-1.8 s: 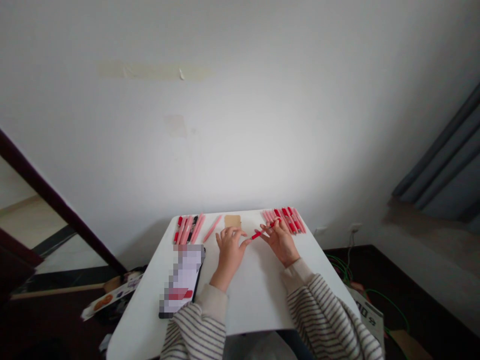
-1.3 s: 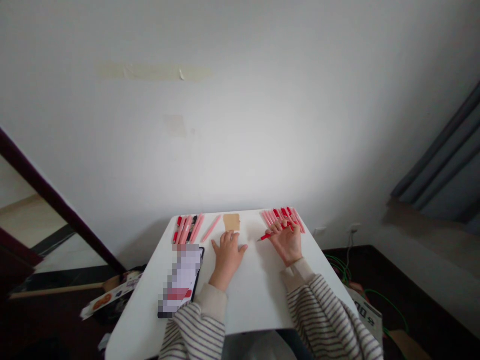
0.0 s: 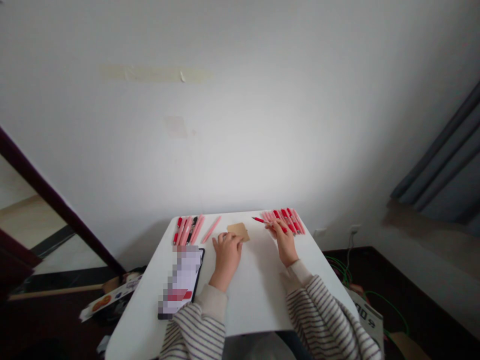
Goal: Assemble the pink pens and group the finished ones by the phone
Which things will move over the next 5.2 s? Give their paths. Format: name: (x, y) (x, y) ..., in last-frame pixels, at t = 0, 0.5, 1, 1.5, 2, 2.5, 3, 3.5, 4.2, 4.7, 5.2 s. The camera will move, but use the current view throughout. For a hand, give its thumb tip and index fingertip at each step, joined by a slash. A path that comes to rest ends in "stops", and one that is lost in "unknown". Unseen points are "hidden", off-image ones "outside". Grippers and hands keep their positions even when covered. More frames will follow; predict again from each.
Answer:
red pen: (269, 224) (269, 230) (267, 231) (267, 231) (268, 230) (276, 225) (276, 230) (276, 231) (271, 228) (265, 225) (258, 234)
brown paper pad: (239, 232) (244, 238) (246, 239) (246, 239) (246, 238) (246, 239) (244, 237) (243, 237) (238, 224) stops
left hand: (240, 244)/(244, 239) (244, 245)/(248, 242) (246, 247)/(248, 242) (246, 247)/(248, 242) (246, 247)/(248, 242) (246, 247)/(248, 242) (241, 247)/(246, 240) (241, 247)/(245, 240) (237, 233)/(241, 226) (245, 231)/(243, 222) (245, 231)/(246, 228)
right hand: (273, 222)/(270, 225) (264, 228)/(262, 226) (258, 233)/(258, 237) (258, 233)/(259, 236) (261, 232)/(260, 235) (273, 223)/(269, 227) (289, 218)/(274, 227) (293, 219)/(278, 234) (268, 227)/(268, 224) (265, 227)/(263, 223) (258, 235)/(255, 232)

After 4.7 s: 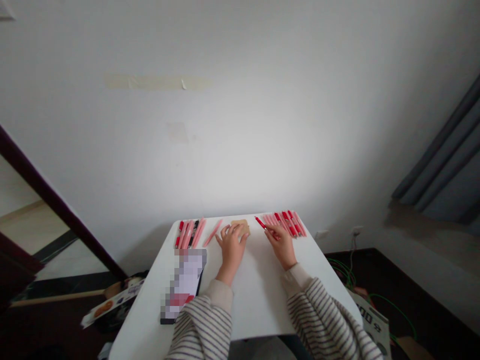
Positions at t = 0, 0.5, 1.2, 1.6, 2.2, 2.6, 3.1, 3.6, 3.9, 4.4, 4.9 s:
red pen: (266, 228) (259, 237) (262, 233) (278, 225) (298, 222) (298, 221) (298, 220) (281, 220) stops
pink pen barrel: (213, 233) (213, 233) (213, 233) (213, 233) (213, 233) (213, 233) (213, 233) (213, 233) (213, 233) (219, 228) (240, 231)
left hand: (246, 234)/(244, 225) (246, 235)/(247, 231) (246, 231)/(248, 227) (261, 225)/(261, 216) (286, 223)/(288, 217) (287, 224)/(289, 219) (287, 223)/(288, 218) (258, 230)/(259, 226) (228, 234)/(227, 229) (218, 237)/(221, 231) (235, 235)/(239, 228)
right hand: (266, 230)/(264, 226) (259, 238)/(256, 235) (272, 239)/(266, 235) (285, 232)/(281, 228) (300, 227)/(298, 224) (298, 228)/(296, 224) (297, 228)/(295, 224) (279, 231)/(274, 227) (258, 235)/(252, 231) (257, 236)/(250, 234) (261, 233)/(256, 223)

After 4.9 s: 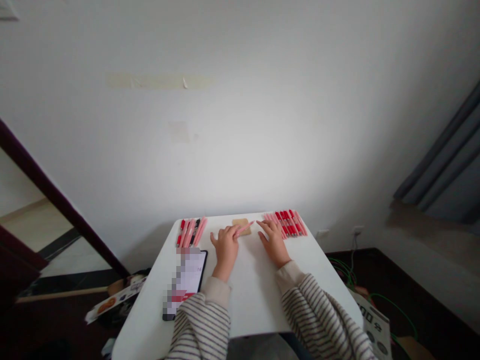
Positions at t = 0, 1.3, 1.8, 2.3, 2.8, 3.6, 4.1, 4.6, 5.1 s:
white pen refill: hidden hidden hidden hidden hidden hidden hidden (251, 229) (240, 228)
left hand: (235, 234)/(240, 227) (238, 236)/(241, 238) (241, 235)/(242, 236) (242, 237)/(242, 235) (243, 238)/(242, 234) (241, 235)/(242, 235) (240, 235)/(241, 236) (233, 234)/(234, 233) (233, 237)/(229, 237)
right hand: (261, 232)/(256, 222) (263, 232)/(261, 232) (265, 229)/(263, 230) (266, 229)/(264, 230) (266, 229)/(264, 230) (267, 228)/(264, 229) (267, 228)/(264, 229) (273, 226)/(271, 225) (272, 226)/(272, 225)

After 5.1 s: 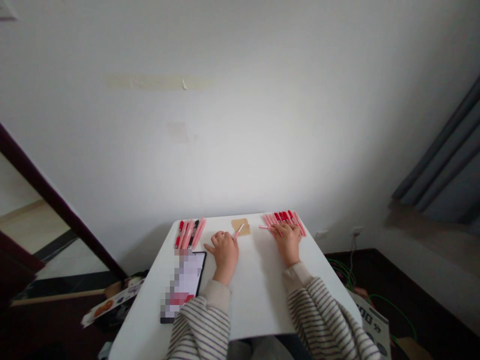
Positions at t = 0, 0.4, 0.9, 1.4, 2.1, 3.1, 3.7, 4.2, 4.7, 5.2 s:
pink pen tube section: (265, 228) (266, 228) (263, 232) (256, 239) (255, 236) (257, 237) (257, 238) (258, 238) stops
left hand: (233, 238)/(229, 237) (236, 239)/(231, 239) (241, 241)/(239, 234) (247, 243)/(248, 241) (245, 240)/(246, 239) (250, 243)/(250, 240) stops
right hand: (272, 227)/(272, 226) (273, 228)/(272, 226) (269, 230)/(267, 229) (263, 236)/(259, 234) (266, 233)/(263, 232) (265, 234)/(262, 232) (263, 235)/(260, 233) (263, 235)/(261, 230) (271, 231)/(268, 231) (268, 234)/(264, 232)

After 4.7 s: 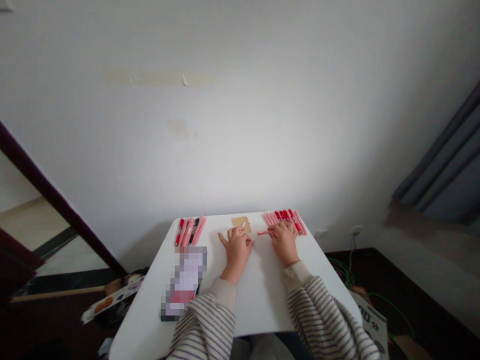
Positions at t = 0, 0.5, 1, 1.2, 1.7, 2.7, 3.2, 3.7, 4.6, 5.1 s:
white pen refill: (242, 226) (243, 226) (242, 227) (242, 227) (242, 228) (242, 228) (244, 225) (257, 232) (258, 229) (261, 227)
left hand: (252, 242)/(251, 243) (252, 243)/(250, 242) (246, 239)/(245, 238) (241, 236)/(241, 234) (239, 235)/(238, 233) (237, 239)/(236, 238) (235, 237)/(235, 236) (246, 238)/(246, 234) (236, 233)/(236, 231) (228, 234)/(225, 234)
right hand: (271, 230)/(268, 230) (268, 233)/(264, 232) (268, 234)/(263, 234) (266, 235)/(261, 236) (264, 235)/(257, 232) (263, 236)/(259, 230) (266, 236)/(261, 229) (263, 233)/(260, 230) (269, 230)/(266, 230) (269, 230)/(266, 230)

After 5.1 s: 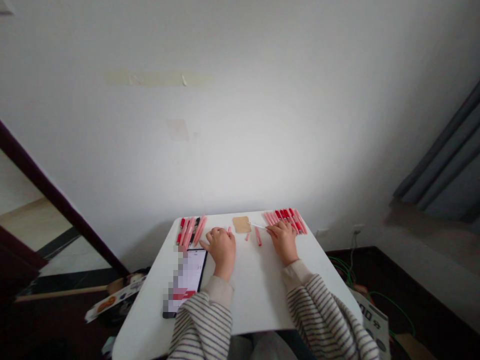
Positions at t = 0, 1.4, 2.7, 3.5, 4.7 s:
pink pen barrel: (229, 232) (235, 230) (229, 231) (237, 232) (240, 239)
white pen refill: (261, 226) (254, 230) (256, 229) (254, 231) (241, 229)
left hand: (227, 233)/(225, 233) (239, 234)/(240, 233) (233, 237)/(233, 236) (243, 238)/(242, 231) (240, 241)/(237, 237)

